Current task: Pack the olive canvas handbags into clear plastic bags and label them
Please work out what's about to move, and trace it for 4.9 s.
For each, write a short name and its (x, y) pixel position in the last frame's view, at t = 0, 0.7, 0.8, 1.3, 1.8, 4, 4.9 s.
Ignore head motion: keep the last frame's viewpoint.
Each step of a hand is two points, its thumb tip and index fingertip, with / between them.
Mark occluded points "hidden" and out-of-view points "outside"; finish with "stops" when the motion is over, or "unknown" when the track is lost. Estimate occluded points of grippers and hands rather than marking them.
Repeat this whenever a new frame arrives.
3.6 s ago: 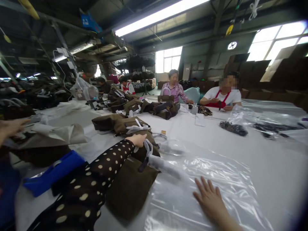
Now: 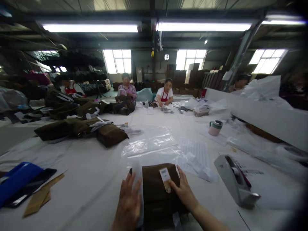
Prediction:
olive canvas handbag: (158, 192) (152, 172) (152, 174) (153, 172) (155, 188) (153, 170) (153, 170)
left hand: (138, 190)/(139, 175) (148, 174)/(150, 164) (149, 175)/(150, 164) (149, 175)/(150, 164) (145, 174)/(144, 160) (130, 156)/(130, 157) (140, 154)/(139, 154)

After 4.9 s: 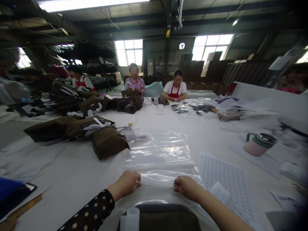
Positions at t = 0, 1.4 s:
left hand: (141, 185)/(139, 183) (138, 160)/(132, 160)
right hand: (177, 187)/(177, 189) (184, 161)/(184, 162)

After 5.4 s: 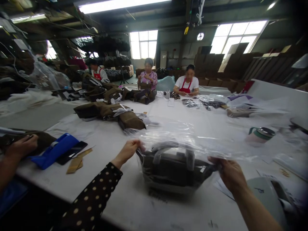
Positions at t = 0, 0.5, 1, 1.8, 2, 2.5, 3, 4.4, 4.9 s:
olive canvas handbag: (174, 170) (171, 153) (172, 151) (170, 166) (167, 164) stops
clear plastic bag: (176, 160) (172, 146) (171, 163) (169, 178) (166, 169) (167, 180) (167, 182) (166, 173) (166, 173)
strip of small label stickers: hidden hidden hidden (223, 169) (223, 169) (223, 169) (223, 169) (227, 172) (228, 179)
left hand: (139, 138)/(141, 140) (147, 123)/(146, 129) (140, 152)/(139, 158) (174, 208)/(178, 207) unknown

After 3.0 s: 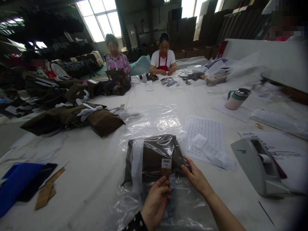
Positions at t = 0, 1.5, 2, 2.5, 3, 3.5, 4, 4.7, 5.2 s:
clear plastic bag: (156, 176) (154, 168) (154, 168) (154, 168) (154, 168) (154, 168) (154, 168) (154, 168) (158, 170)
strip of small label stickers: (208, 149) (213, 146) (215, 151) (212, 142) (213, 149) (211, 150) (205, 144) stops
tiny label sticker: hidden hidden hidden hidden hidden hidden (217, 160) (151, 180) (124, 144)
left hand: (169, 190)/(166, 178) (203, 142)/(201, 140) (201, 144)/(199, 141) (207, 142)/(197, 136) (213, 142)/(202, 134) (209, 145)/(204, 135) (207, 150)/(219, 161) (148, 184)/(152, 182) (127, 156)/(129, 150)

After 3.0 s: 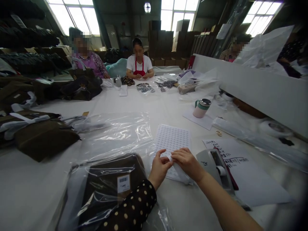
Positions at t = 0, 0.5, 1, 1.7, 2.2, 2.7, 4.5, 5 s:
olive canvas handbag: (106, 192) (106, 192) (106, 192) (106, 192) (107, 197) (119, 193) hidden (109, 200)
clear plastic bag: (110, 198) (110, 198) (110, 198) (110, 198) (114, 205) (124, 200) hidden (116, 182)
strip of small label stickers: (177, 167) (176, 168) (171, 160) stops
tiny label sticker: hidden hidden (168, 199) outside (35, 193) (66, 182) hidden hidden
left hand: (174, 163)/(166, 151) (172, 165)/(167, 153) (154, 190)/(167, 204) outside (47, 207)/(59, 191) (69, 218)/(69, 193) unknown
right hand: (174, 158)/(171, 158) (174, 159)/(172, 163) (171, 190)/(169, 204) outside (21, 197)/(50, 190) (66, 181)/(70, 184) unknown

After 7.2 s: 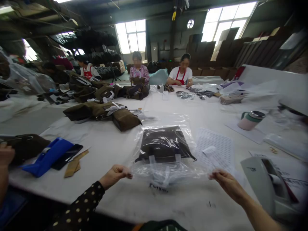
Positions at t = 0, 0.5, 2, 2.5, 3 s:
olive canvas handbag: (164, 144) (166, 151) (167, 159) (168, 158) (165, 161)
clear plastic bag: (166, 154) (170, 169) (167, 170) (169, 168) (165, 169)
left hand: (129, 174)/(131, 176) (128, 197)/(131, 200) (162, 177)/(165, 167) (164, 174)/(166, 166) (167, 176)/(159, 164)
right hand: (216, 173)/(213, 175) outside/(170, 202) unknown

